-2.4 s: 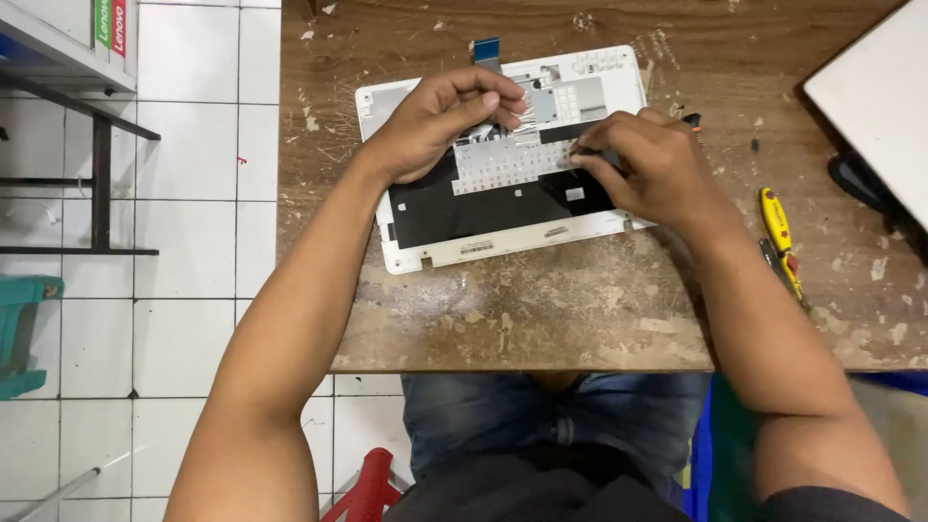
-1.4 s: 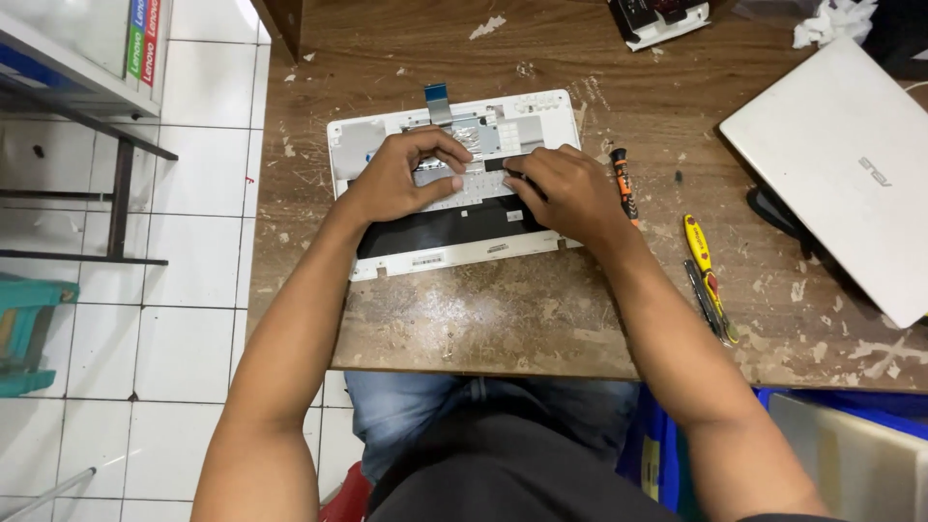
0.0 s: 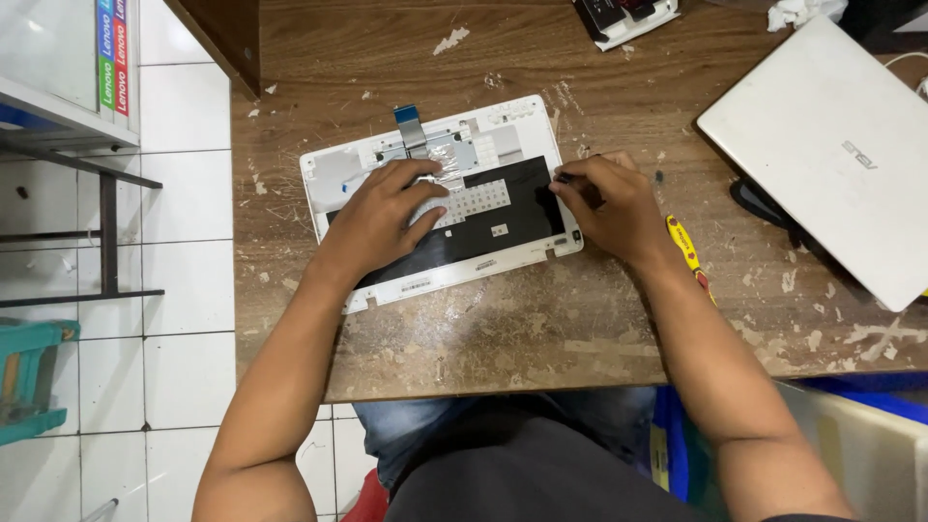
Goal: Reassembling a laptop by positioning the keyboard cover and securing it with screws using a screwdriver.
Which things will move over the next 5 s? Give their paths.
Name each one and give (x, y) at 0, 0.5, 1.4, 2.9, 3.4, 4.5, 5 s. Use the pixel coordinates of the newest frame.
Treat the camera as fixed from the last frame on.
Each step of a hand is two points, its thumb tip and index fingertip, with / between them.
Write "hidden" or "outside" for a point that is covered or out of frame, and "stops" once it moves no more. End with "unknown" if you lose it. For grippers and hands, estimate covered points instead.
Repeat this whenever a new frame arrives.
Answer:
small black pry tool: (566, 180) (566, 187) (554, 211) (567, 193) (570, 177) stops
right hand: (555, 185)/(560, 175) (554, 194)/(555, 182) (541, 214)/(544, 205) (551, 196)/(556, 189) (562, 179)/(558, 173) stops

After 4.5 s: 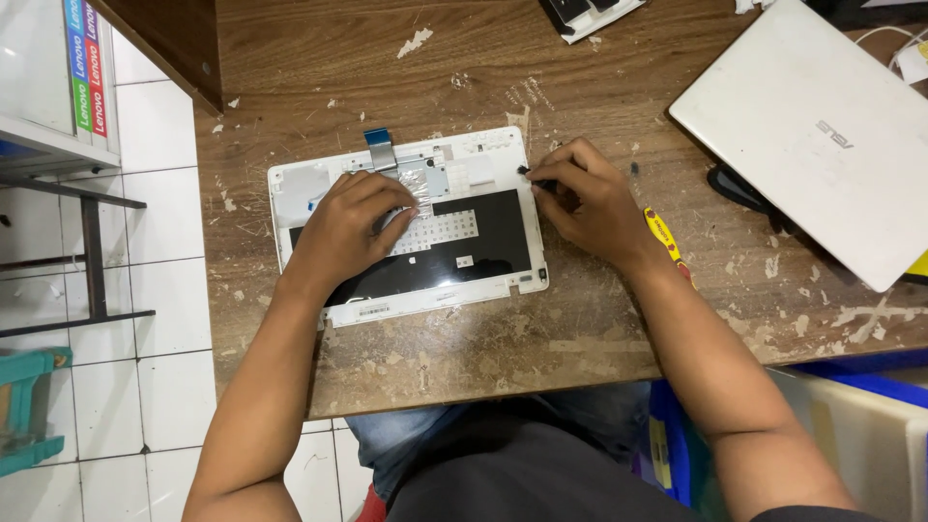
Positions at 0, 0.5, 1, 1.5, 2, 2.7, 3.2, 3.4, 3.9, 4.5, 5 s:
white laptop keyboard cover: (407, 225) (407, 225) (407, 225) (408, 225) (407, 224) (407, 227) (406, 228) (405, 229) (398, 200) stops
small black pry tool: (536, 177) (542, 181) (539, 186) (537, 186) (540, 183) (542, 177) (533, 179) (533, 181) (515, 202) (536, 178) (539, 166)
left hand: (412, 213)/(415, 210) (412, 213)/(415, 209) (413, 214)/(416, 209) (413, 215)/(416, 210) (413, 214)/(416, 209) (462, 283)/(463, 209) (475, 311)/(488, 239) (470, 313)/(488, 243) (436, 299)/(482, 239) (505, 304)/(511, 222) (515, 309)/(511, 215)
right hand: (533, 186)/(529, 177) (534, 185)/(528, 178) (526, 190)/(521, 183) (526, 191)/(521, 184) (529, 187)/(525, 181) (534, 182)/(529, 172) (532, 179)/(524, 174) (530, 181)/(523, 175) (518, 205)/(515, 201) (534, 183)/(529, 171) (531, 170)/(528, 165)

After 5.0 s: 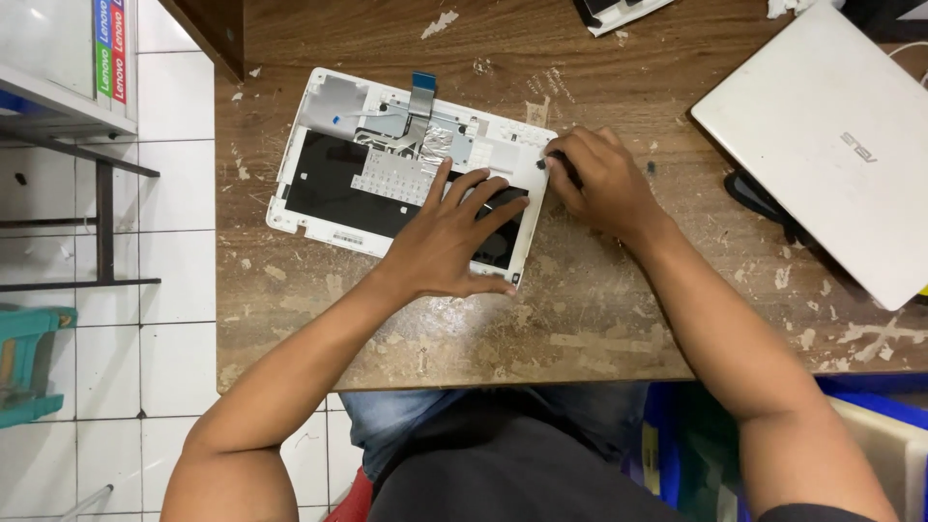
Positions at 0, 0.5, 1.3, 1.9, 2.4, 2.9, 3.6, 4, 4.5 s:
white laptop keyboard cover: (412, 181) (409, 202) (410, 203) (415, 209) stops
small black pry tool: (554, 158) (576, 161) (571, 169) (567, 178) (549, 185) (566, 162) (578, 176) (573, 195) (569, 187)
left hand: (519, 298)/(522, 204) (543, 235)/(535, 199) (518, 203)/(519, 181) (518, 205)/(523, 189) (519, 207)/(526, 187) (509, 198)/(519, 170) (498, 190)/(516, 173) stops
right hand: (545, 162)/(542, 156) (570, 163)/(566, 158) (560, 176)/(555, 172) (557, 177)/(550, 174) (546, 183)/(536, 178) (562, 164)/(550, 158) (565, 183)/(558, 178) (559, 196)/(552, 192) (561, 186)/(552, 180)

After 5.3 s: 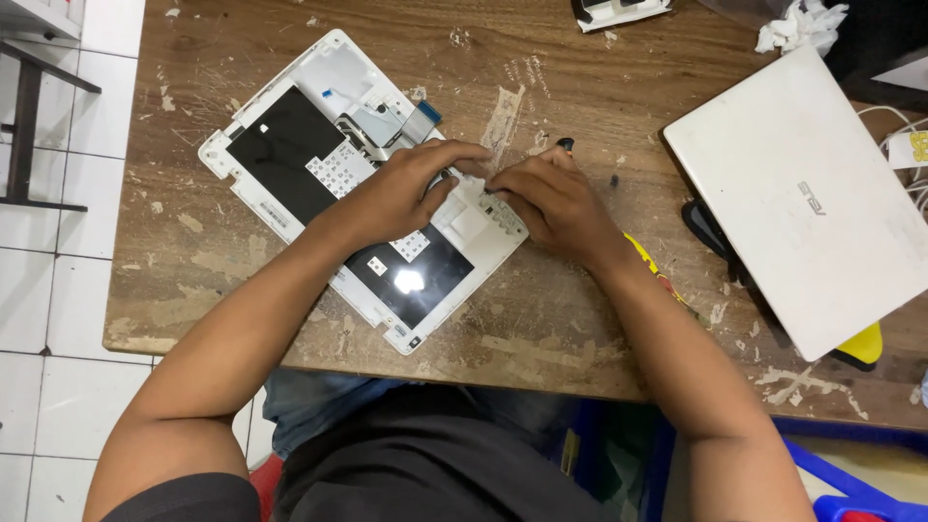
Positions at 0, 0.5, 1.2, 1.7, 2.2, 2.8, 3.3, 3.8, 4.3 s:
left hand: (451, 186)/(492, 159) (424, 163)/(473, 141) (406, 159)/(435, 113) (384, 154)/(414, 133) (381, 165)/(407, 147) (380, 184)/(402, 158) (382, 184)/(399, 160) (398, 182)/(404, 158) (406, 176)/(403, 160)

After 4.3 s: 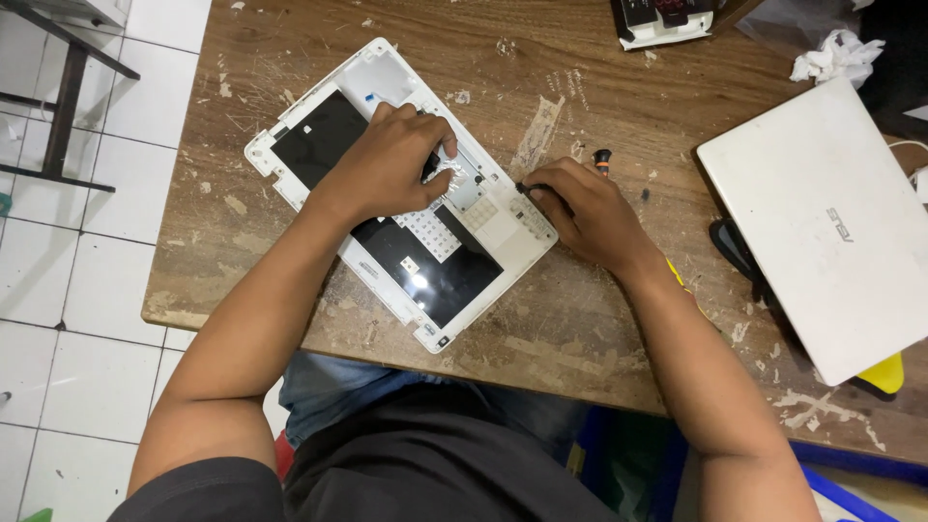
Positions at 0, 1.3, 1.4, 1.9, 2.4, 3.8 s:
small black pry tool: (534, 187) (541, 184) (540, 182) (549, 175) (536, 167) (503, 146)
left hand: (447, 174)/(445, 159) (443, 156)/(445, 150) (443, 156)/(441, 149) (446, 160)/(441, 160) stops
right hand: (531, 190)/(523, 183) (534, 183)/(525, 177) (537, 183)/(528, 177) (549, 181)/(547, 172) (542, 174)/(545, 170) (459, 184)/(467, 160)

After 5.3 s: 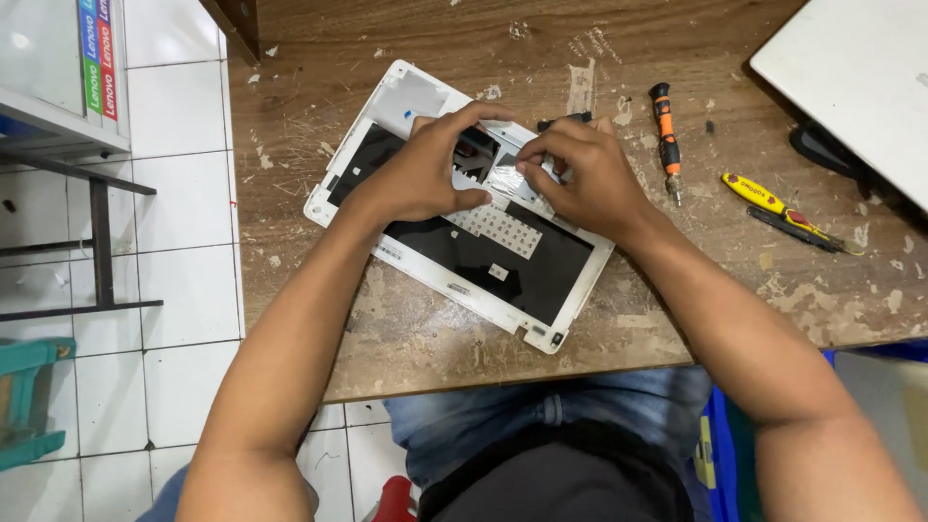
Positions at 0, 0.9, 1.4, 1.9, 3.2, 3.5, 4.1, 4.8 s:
left hand: (484, 206)/(514, 118) (486, 202)/(510, 149) (491, 205)/(501, 162) (488, 203)/(488, 193) (493, 200)/(486, 174) (486, 197)/(484, 172) (489, 198)/(489, 168) (484, 196)/(491, 167)
right hand: (523, 165)/(520, 159) (519, 166)/(511, 157) (520, 168)/(515, 156) (522, 167)/(520, 163) (507, 189)/(516, 186) (506, 184)/(515, 183) (501, 184)/(516, 186) (508, 179)/(523, 183)

